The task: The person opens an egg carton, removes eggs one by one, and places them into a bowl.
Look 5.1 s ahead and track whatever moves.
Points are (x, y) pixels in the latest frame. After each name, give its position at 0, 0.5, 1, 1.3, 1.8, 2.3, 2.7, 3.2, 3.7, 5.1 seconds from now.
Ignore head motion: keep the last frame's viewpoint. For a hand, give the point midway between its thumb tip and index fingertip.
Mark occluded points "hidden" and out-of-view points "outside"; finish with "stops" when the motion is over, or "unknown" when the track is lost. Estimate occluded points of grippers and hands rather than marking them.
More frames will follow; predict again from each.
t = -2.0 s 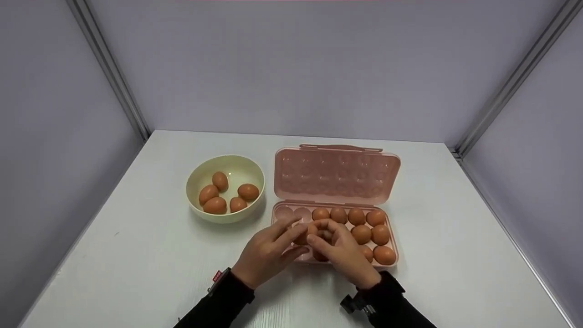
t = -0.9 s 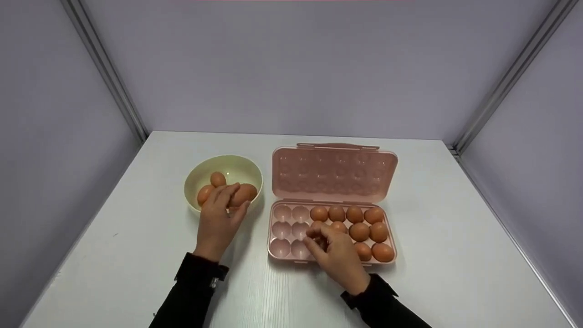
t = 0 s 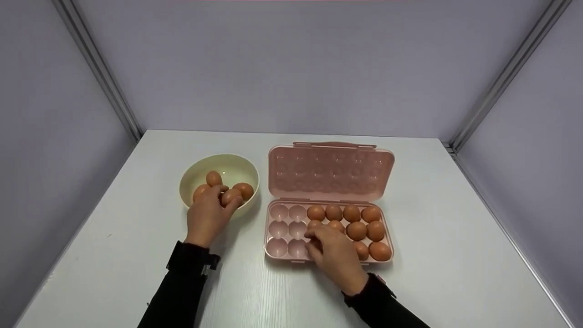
left hand: (232, 195) (226, 197) (231, 203) (231, 203) (232, 199) (263, 203) (285, 219) (292, 226) (296, 227) (311, 239)
right hand: (306, 240) (306, 241) (304, 241) (305, 242) (304, 241) (306, 241) (306, 241) (308, 233) (308, 229) (312, 225)

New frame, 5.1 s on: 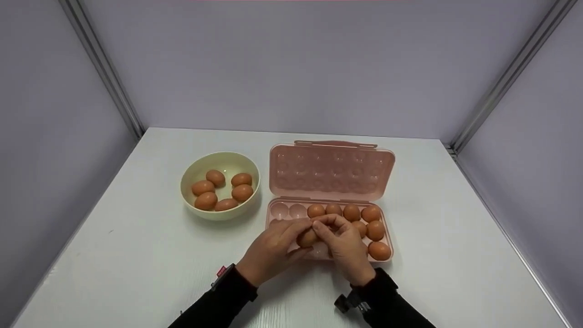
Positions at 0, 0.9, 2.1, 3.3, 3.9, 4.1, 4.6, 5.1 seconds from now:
brown egg: (307, 237) (255, 195) (242, 194) (235, 199) hidden hidden hidden hidden
left hand: (311, 237) (257, 196) (242, 194) (236, 198) (244, 198) (244, 200) (243, 203) (252, 200)
right hand: (313, 223) (311, 226) (308, 230) (308, 230) (311, 232) (326, 230) (332, 242) (332, 244)

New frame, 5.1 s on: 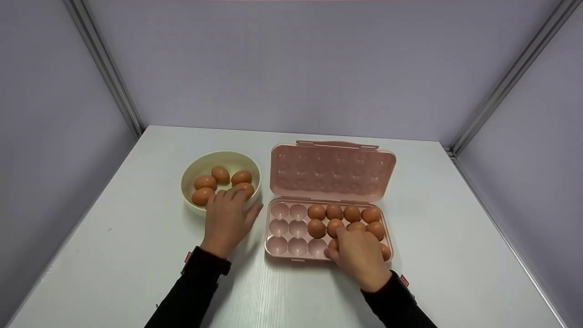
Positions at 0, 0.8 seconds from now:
left hand: (253, 200) (280, 213)
right hand: (332, 244) (320, 232)

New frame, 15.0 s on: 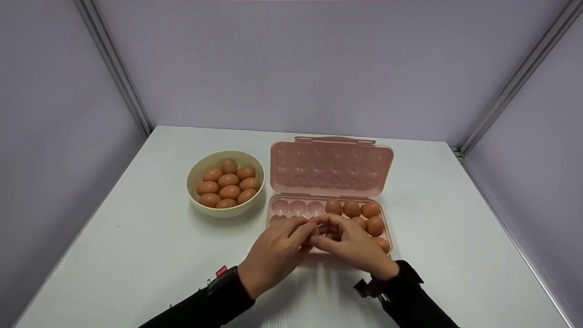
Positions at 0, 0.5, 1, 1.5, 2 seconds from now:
brown egg: (310, 235) (239, 188) (218, 187) (217, 185) (213, 186)
left hand: (311, 233) (243, 187) (218, 183) (218, 180) unknown
right hand: (309, 232) (320, 234) (323, 234) (325, 234) unknown

